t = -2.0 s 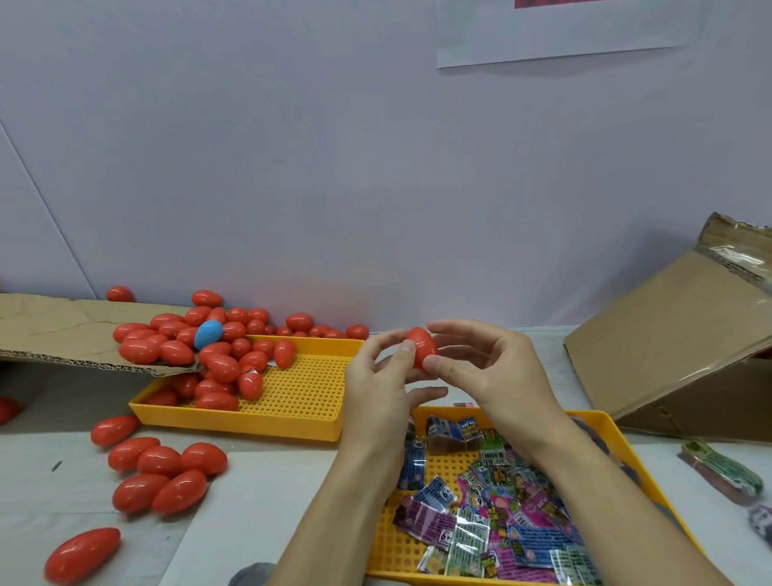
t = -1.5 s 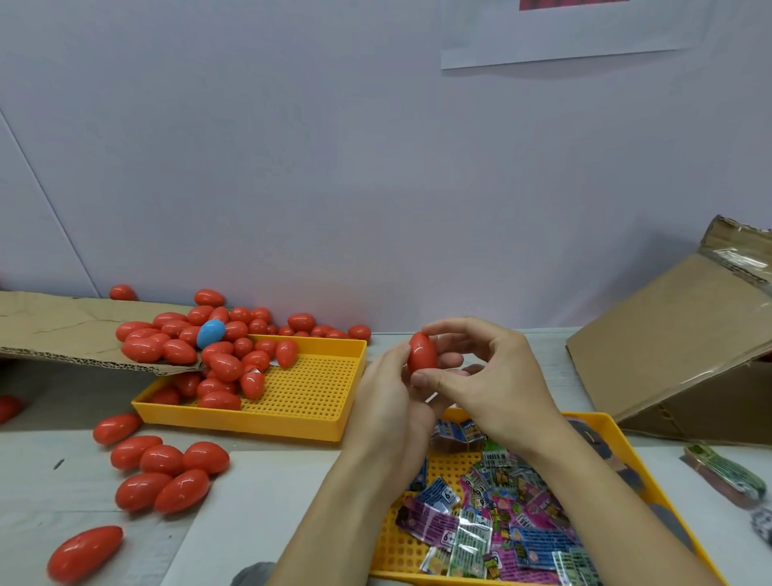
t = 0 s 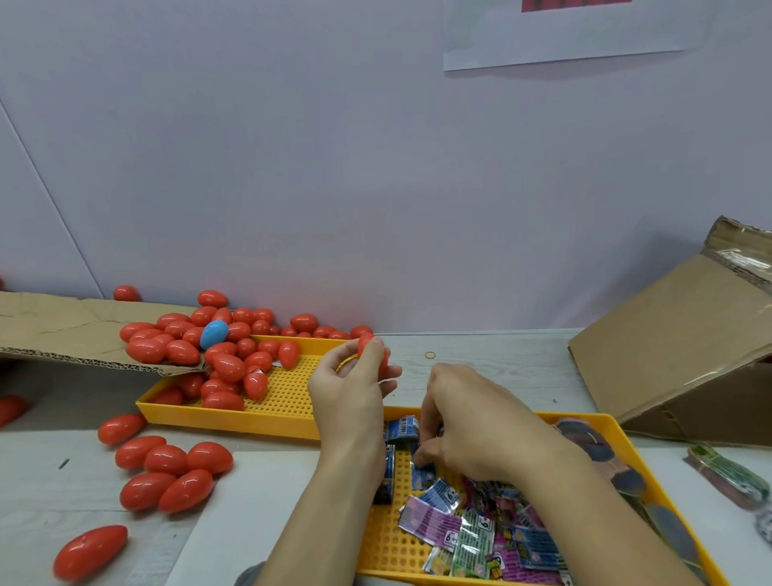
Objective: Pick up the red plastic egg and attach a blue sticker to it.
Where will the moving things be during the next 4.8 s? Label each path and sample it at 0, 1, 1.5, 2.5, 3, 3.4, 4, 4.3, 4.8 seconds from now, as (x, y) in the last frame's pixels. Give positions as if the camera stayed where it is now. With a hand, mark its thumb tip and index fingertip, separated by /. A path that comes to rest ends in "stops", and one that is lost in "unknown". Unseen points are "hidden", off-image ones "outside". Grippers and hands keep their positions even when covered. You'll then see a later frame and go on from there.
red plastic egg: (372, 353) (410, 378) (390, 369) (404, 378) (402, 378) (414, 380) (402, 372) (412, 381) (414, 393)
blue printed sleeve sticker: (422, 475) (452, 372) (431, 356) (445, 356) (446, 356) (453, 347) (437, 354) (448, 355) (433, 356)
left hand: (377, 339)/(369, 338) (444, 361)/(446, 372) (428, 354)/(426, 358) (437, 360)/(438, 368) (435, 356)/(427, 360) (443, 360)/(452, 353) (433, 357)/(429, 339) (449, 362)/(445, 365) (431, 353)/(443, 378)
right hand: (401, 458)/(428, 446) (448, 353)/(447, 368) (434, 348)/(436, 359) (451, 337)/(440, 349) (448, 342)/(439, 347) (453, 336)/(445, 341) (440, 349)/(446, 334) (447, 343)/(451, 329) (455, 335)/(435, 335)

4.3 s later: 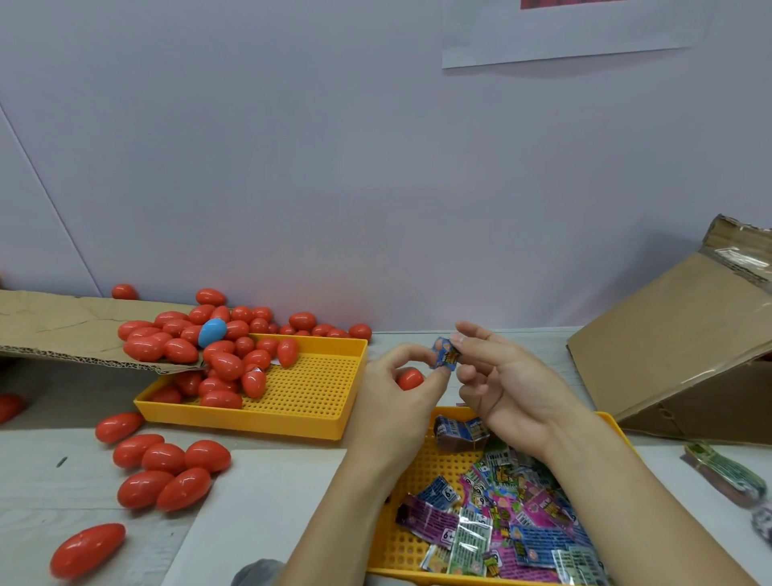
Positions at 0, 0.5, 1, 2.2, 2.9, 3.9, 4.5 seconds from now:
red plastic egg: (410, 379) (412, 391) (420, 399) (406, 377) (408, 378) (408, 377) (429, 362)
blue printed sleeve sticker: (446, 353) (432, 354) (442, 364) (437, 375) (443, 381) (449, 386) (466, 343)
left hand: (447, 360)/(444, 362) (429, 351)/(441, 376) (440, 360)/(449, 388) (430, 369)/(438, 355) (424, 378)/(438, 357) (435, 376)/(439, 355) (439, 362)/(427, 338)
right hand: (446, 341)/(449, 327) (453, 333)/(433, 333) (438, 351)/(420, 341) (437, 346)/(424, 370) (447, 364)/(430, 374) (453, 381)/(436, 385) (465, 342)/(468, 337)

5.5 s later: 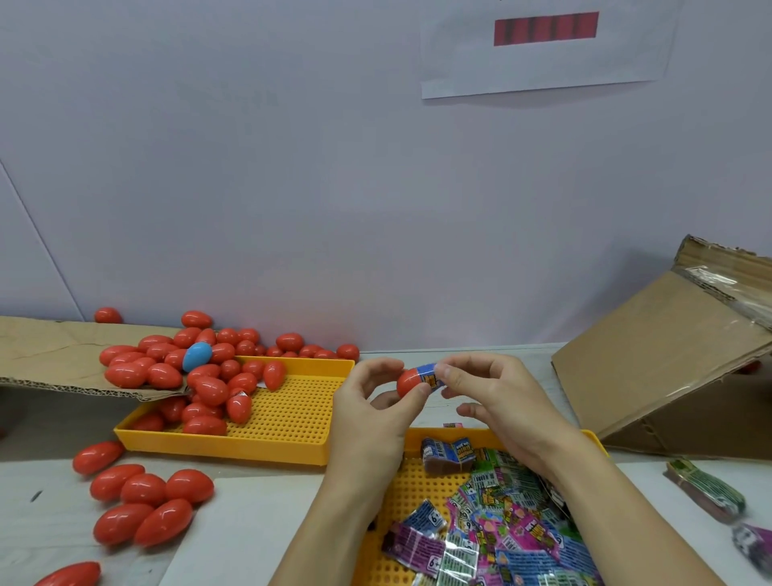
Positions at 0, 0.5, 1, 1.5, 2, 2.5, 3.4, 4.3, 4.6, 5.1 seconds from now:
red plastic egg: (414, 382) (417, 382) (415, 382) (419, 389) (418, 391) (406, 386) (410, 388) (396, 384) (394, 382) (396, 377)
blue printed sleeve sticker: (428, 376) (435, 378) (433, 374) (437, 382) (436, 382) (421, 370) (422, 377) (413, 369) stops
left hand: (430, 381)/(407, 361) (432, 382)/(412, 363) (434, 380)/(418, 361) (439, 384)/(426, 367) (442, 384)/(426, 372) (431, 376)/(419, 367) (435, 380)/(420, 365) (417, 376)/(408, 362) (414, 376)/(408, 363) (412, 370)/(407, 361)
right hand: (434, 366)/(427, 370) (432, 366)/(428, 369) (434, 372)/(431, 373) (429, 360)/(422, 373) (429, 362)/(422, 375) (427, 371)/(421, 368) (423, 360)/(416, 370) (416, 391)/(410, 359) (386, 389)/(408, 361) (390, 382)/(406, 357)

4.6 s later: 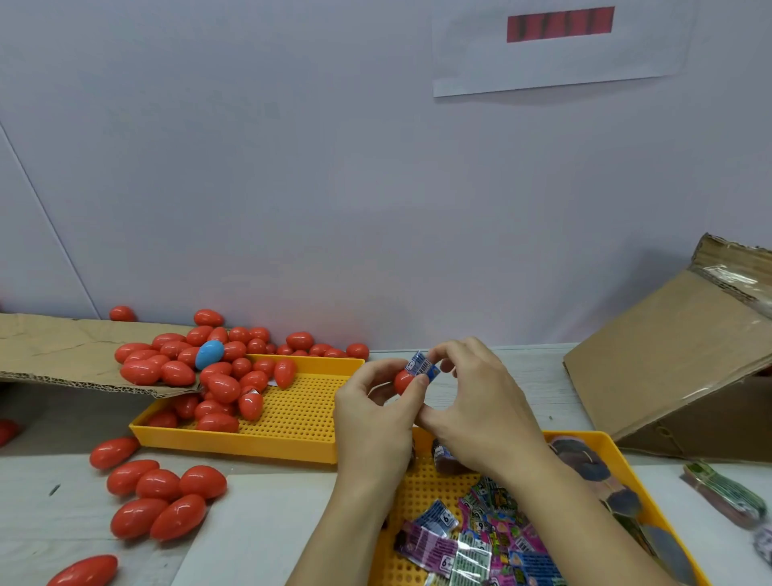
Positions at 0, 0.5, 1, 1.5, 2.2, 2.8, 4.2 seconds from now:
left hand: (426, 375)/(419, 362) (424, 369)/(419, 360) (425, 372)/(404, 365) (422, 365)/(430, 369) (401, 359)/(435, 376) (398, 358)/(427, 366) (404, 357)/(442, 374)
right hand: (397, 388)/(420, 360) (402, 381)/(418, 356) (402, 396)/(407, 353) (402, 397)/(398, 370) (395, 402)/(396, 351) (390, 396)/(392, 370) (402, 391)/(399, 377)

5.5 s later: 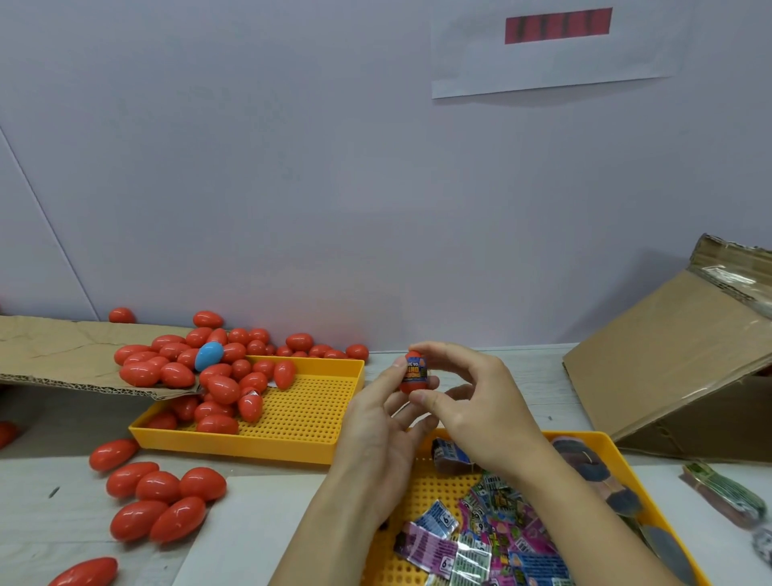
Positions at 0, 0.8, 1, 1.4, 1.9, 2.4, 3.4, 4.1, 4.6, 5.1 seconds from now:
red plastic egg: (414, 372) (422, 375) (423, 378) (427, 377) (428, 376) (430, 379) (426, 376) (410, 368) (414, 362) (676, 287)
blue printed sleeve sticker: (414, 370) (422, 370) (425, 373) (429, 374) (428, 375) (429, 372) (427, 377) (410, 367) (422, 364) (675, 277)
left hand: (415, 361)/(433, 367) (406, 360)/(433, 371) (409, 364)/(439, 377) (418, 361)/(451, 377) (424, 371)/(453, 383) (423, 372)/(450, 384) (413, 360)/(448, 373) (401, 359)/(424, 362) (419, 356)/(410, 380) (398, 360)/(413, 380)
right hand: (412, 390)/(406, 347) (405, 393)/(407, 350) (408, 396)/(407, 354) (412, 389)/(406, 356) (416, 394)/(414, 355) (408, 390)/(415, 349) (404, 392)/(408, 356) (402, 390)/(416, 350) (404, 370)/(404, 376) (691, 274)/(672, 286)

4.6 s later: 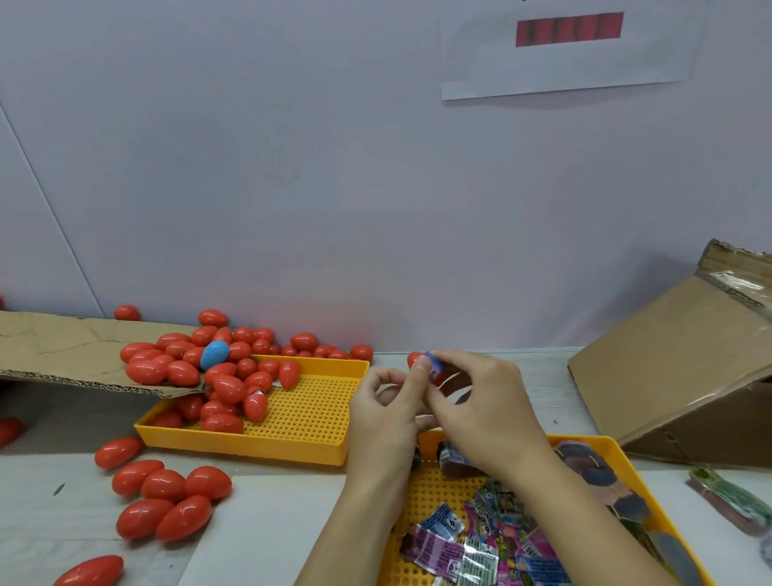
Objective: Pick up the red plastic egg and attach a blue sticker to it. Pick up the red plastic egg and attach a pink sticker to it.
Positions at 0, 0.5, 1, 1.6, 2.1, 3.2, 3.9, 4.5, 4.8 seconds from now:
red plastic egg: (423, 364) (688, 292) outside hidden hidden hidden hidden hidden hidden
blue printed sleeve sticker: (432, 365) (688, 281) outside hidden hidden hidden hidden hidden hidden
red plastic egg: (256, 406) (256, 406) (256, 406) (260, 399) (264, 394) (416, 390) (416, 382) (418, 378) (423, 374)
left hand: (429, 358)/(419, 381) (407, 361)/(422, 381) (428, 378)/(441, 392) (338, 357)/(336, 354) (261, 404)/(260, 389) (432, 399)/(411, 378) (425, 372)/(419, 368) (427, 376)/(430, 368) (431, 384)/(433, 357)
right hand: (414, 371)/(413, 377) (704, 280)/(684, 291) (718, 285)/(704, 262) (484, 363)/(455, 360) (465, 375)/(436, 373) (426, 370)/(418, 362) (428, 383)/(423, 358) (430, 372)/(428, 355) (432, 373)/(431, 352)

